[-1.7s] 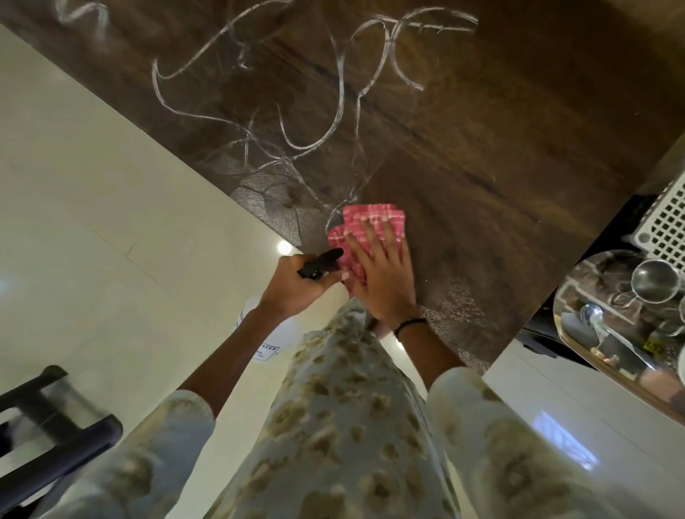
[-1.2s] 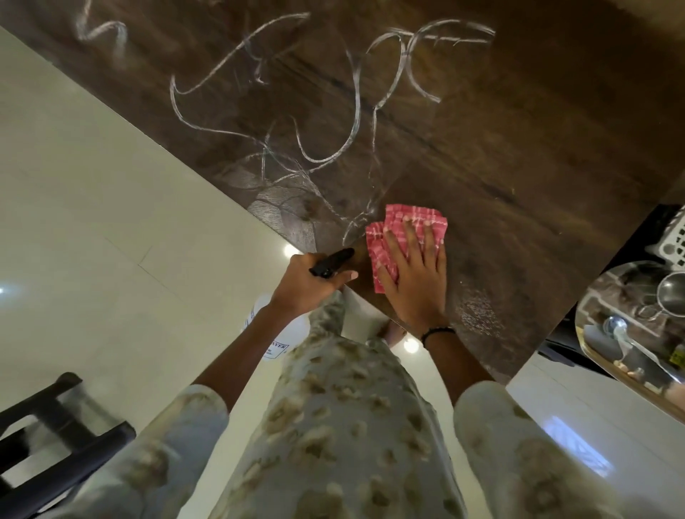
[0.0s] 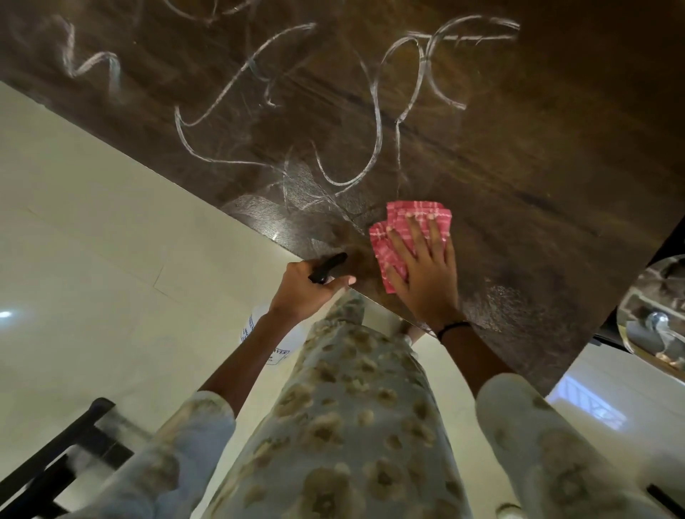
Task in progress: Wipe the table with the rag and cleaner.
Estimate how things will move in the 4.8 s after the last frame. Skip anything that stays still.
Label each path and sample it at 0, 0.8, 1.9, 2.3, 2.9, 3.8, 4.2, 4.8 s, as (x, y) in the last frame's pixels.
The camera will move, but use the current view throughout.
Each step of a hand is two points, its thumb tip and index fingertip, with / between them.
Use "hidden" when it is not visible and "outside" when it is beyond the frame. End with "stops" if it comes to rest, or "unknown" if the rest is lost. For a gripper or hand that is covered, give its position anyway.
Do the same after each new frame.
pink checked rag: (409, 238) (357, 234) (464, 195) (403, 190) (426, 159) (456, 162) (506, 91) (499, 80)
white spray bottle with black nozzle: (285, 319) (274, 287) (323, 232) (322, 214) (346, 181) (362, 171) (356, 165) (368, 141)
left hand: (352, 274)/(339, 269) (342, 248)/(318, 256) (402, 193)/(377, 199) (399, 169)/(376, 179) (416, 141)/(393, 143) (422, 136)/(415, 140) (414, 128)/(408, 129) (419, 100)/(416, 100)
right hand: (389, 263)/(397, 228) (343, 266)/(344, 239) (438, 218)/(452, 186) (380, 221)/(386, 192) (400, 185)/(414, 155) (436, 190)/(446, 157) (476, 111)/(497, 80) (471, 105)/(485, 73)

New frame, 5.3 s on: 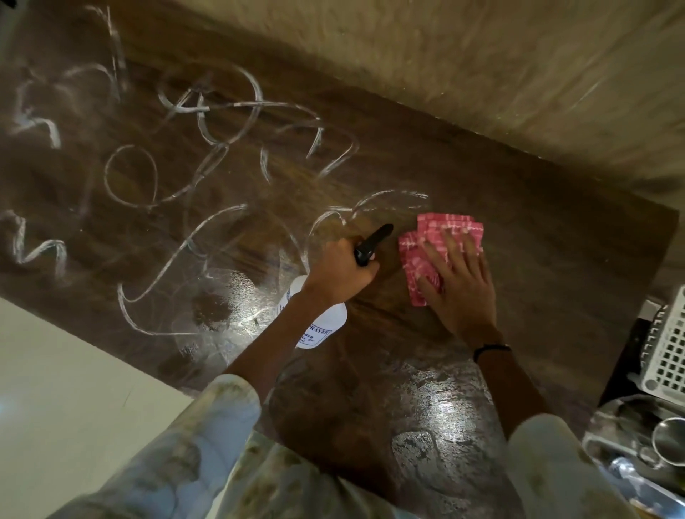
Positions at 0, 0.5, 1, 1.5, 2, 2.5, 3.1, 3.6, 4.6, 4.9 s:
pink checked rag: (439, 249) (452, 231) (397, 204) (423, 141) (435, 174) (393, 117) (380, 128) (368, 170) (325, 232) (326, 196)
white spray bottle with black nozzle: (322, 300) (331, 285) (328, 263) (329, 248) (290, 232) (263, 221) (233, 227) (231, 260) (214, 308) (210, 327)
left hand: (373, 258)/(368, 258) (377, 238)/(373, 241) (372, 217)/(371, 221) (377, 200)/(375, 199) (337, 176)/(329, 179) (309, 179)/(311, 174) (281, 184)/(282, 185) (291, 222)/(284, 226) (264, 261)/(258, 265) (261, 278)/(254, 287)
right hand: (419, 274)/(428, 238) (432, 255)/(441, 221) (380, 237)/(383, 210) (398, 164)/(409, 133) (416, 200)/(425, 167) (367, 139)/(382, 109) (358, 151)/(371, 121) (352, 195)/(361, 164) (321, 264)/(315, 235) (307, 222)/(313, 191)

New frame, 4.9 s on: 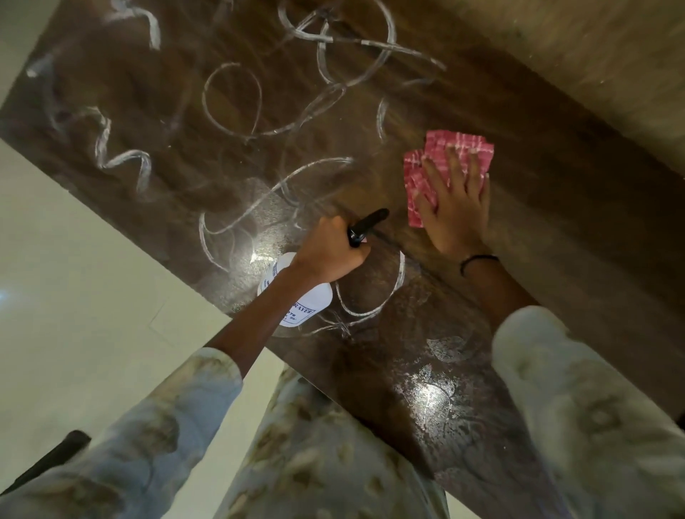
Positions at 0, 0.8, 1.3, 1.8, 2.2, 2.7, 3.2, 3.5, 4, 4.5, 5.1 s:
pink checked rag: (446, 169) (413, 201) (417, 202) (369, 295) (395, 246) (392, 273) (375, 291) (321, 305) (341, 324) (324, 330) (279, 288)
white spray bottle with black nozzle: (305, 279) (314, 324) (292, 344) (273, 350) (258, 348) (226, 364) (224, 407) (212, 424) (203, 426) (181, 405) (150, 379)
left hand: (365, 241)/(355, 249) (377, 288)/(367, 295) (350, 312)/(348, 312) (335, 321)/(333, 322) (318, 330)/(312, 331) (294, 364)/(296, 352) (286, 390)/(275, 393) (267, 390)/(261, 397) (259, 381)/(249, 396) (235, 369)/(229, 376) (205, 342)/(194, 348)
right hand: (419, 193)/(429, 160) (402, 231)/(400, 194) (408, 231)/(406, 195) (364, 332)/(356, 303) (370, 269)/(381, 235) (369, 296)/(379, 263) (355, 316)/(363, 282) (304, 335)/(307, 299) (322, 347)/(327, 312) (310, 353)/(312, 320) (263, 314)/(268, 280)

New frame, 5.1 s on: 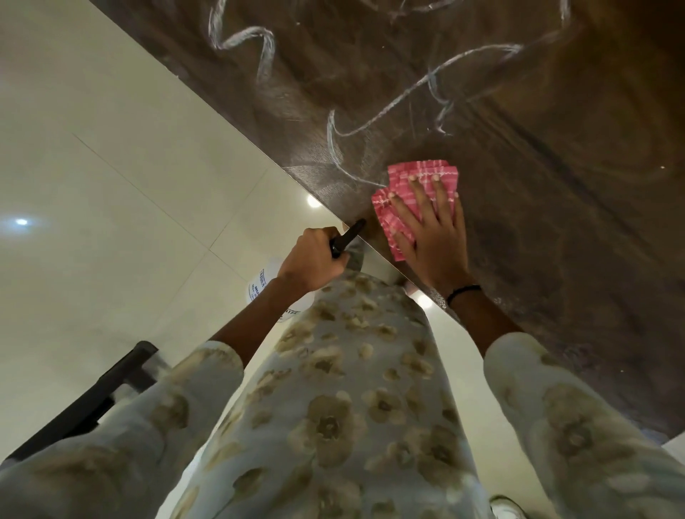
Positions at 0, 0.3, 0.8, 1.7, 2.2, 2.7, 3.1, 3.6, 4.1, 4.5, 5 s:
pink checked rag: (414, 200) (389, 219) (370, 180) (466, 180) (419, 106) (473, 91) (492, 131) (533, 109) (539, 3) (561, 55) (559, 42)
white spray bottle with black nozzle: (291, 282) (277, 268) (272, 246) (333, 189) (321, 154) (327, 145) (371, 121) (404, 99) (403, 91) (409, 69) (444, 44)
left hand: (340, 251)/(333, 255) (330, 232)/(322, 238) (326, 214)/(322, 215) (400, 159)/(393, 163) (388, 122)/(379, 120) (396, 116)/(386, 121) (451, 88)/(440, 87) (484, 66)/(473, 65) (473, 46)/(471, 47) (483, 22)/(477, 25) (537, 5)/(518, 10)
right hand: (396, 227)/(400, 192) (382, 253)/(374, 221) (357, 211)/(357, 182) (445, 205)/(456, 170) (393, 134)/(401, 111) (437, 111)/(458, 76) (470, 159)/(483, 122) (506, 136)/(523, 96) (501, 31)/(514, 0) (541, 85)/(542, 53) (537, 78)/(538, 41)

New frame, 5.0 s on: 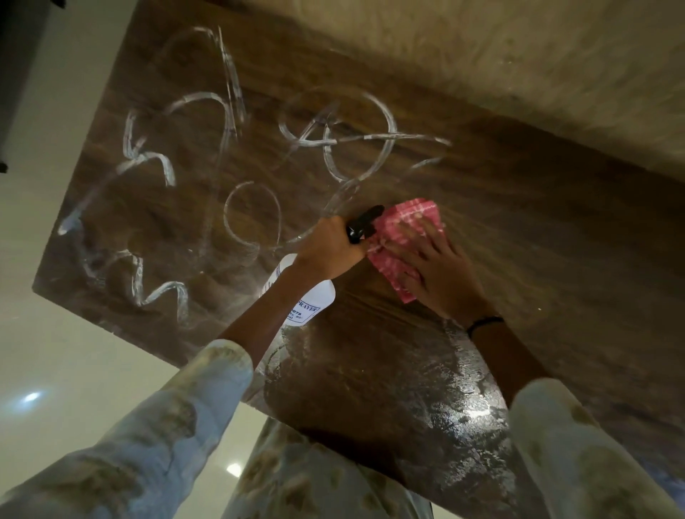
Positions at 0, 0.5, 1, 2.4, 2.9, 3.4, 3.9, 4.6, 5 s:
pink checked rag: (406, 239) (439, 209) (445, 122) (407, 131) (316, 113) (335, 98) (364, 157) (285, 197) (337, 195)
white spray bottle with black nozzle: (307, 280) (336, 242) (307, 240) (259, 203) (231, 202) (212, 224) (227, 274) (204, 303) (196, 314)
left hand: (368, 238)/(358, 237) (395, 191)/(388, 191) (360, 192)/(355, 189) (305, 150)/(299, 155) (277, 149)/(275, 155) (258, 174)/(258, 175) (281, 238)/(277, 235) (256, 264)/(249, 266) (247, 274)/(241, 274)
right hand: (399, 270)/(391, 239) (429, 237)/(427, 203) (420, 149)/(427, 112) (390, 157)/(397, 124) (302, 142)/(307, 116) (315, 127)/(320, 91) (345, 184)/(353, 151) (271, 227)/(275, 197) (320, 220)/(327, 188)

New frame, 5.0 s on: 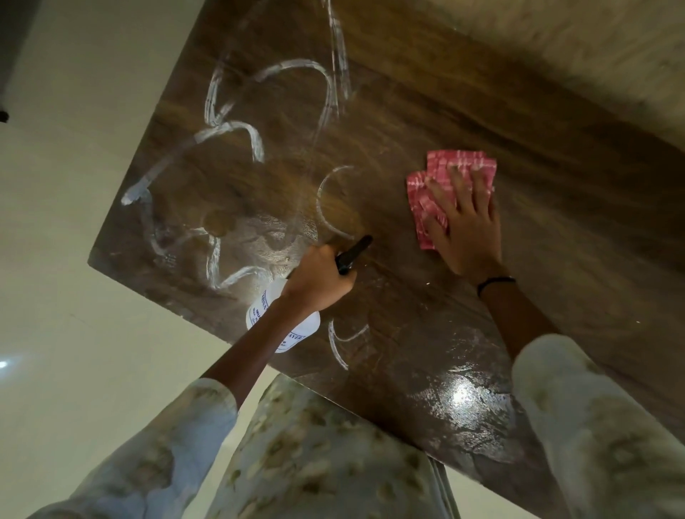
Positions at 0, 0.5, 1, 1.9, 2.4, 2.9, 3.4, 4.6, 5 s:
pink checked rag: (448, 189) (420, 245) (426, 247) (388, 271) (392, 322) (392, 320) (291, 344) (318, 332) (262, 289)
white spray bottle with black nozzle: (293, 305) (286, 344) (280, 382) (266, 404) (259, 447) (245, 455) (212, 445) (168, 429) (151, 409)
left hand: (348, 266)/(341, 265) (343, 306)/(333, 308) (333, 341)/(328, 339) (315, 356)/(307, 364) (313, 406)/(312, 394) (297, 413)/(290, 422) (258, 393)/(250, 404) (215, 380)/(207, 391) (196, 352)/(192, 362)
right hand: (428, 215)/(433, 180) (405, 274)/(407, 239) (407, 274)/(411, 237) (372, 295)/(372, 260) (379, 349)/(380, 313) (377, 348)/(381, 311) (284, 376)/(280, 347) (307, 362)/(309, 323) (241, 315)/(249, 282)

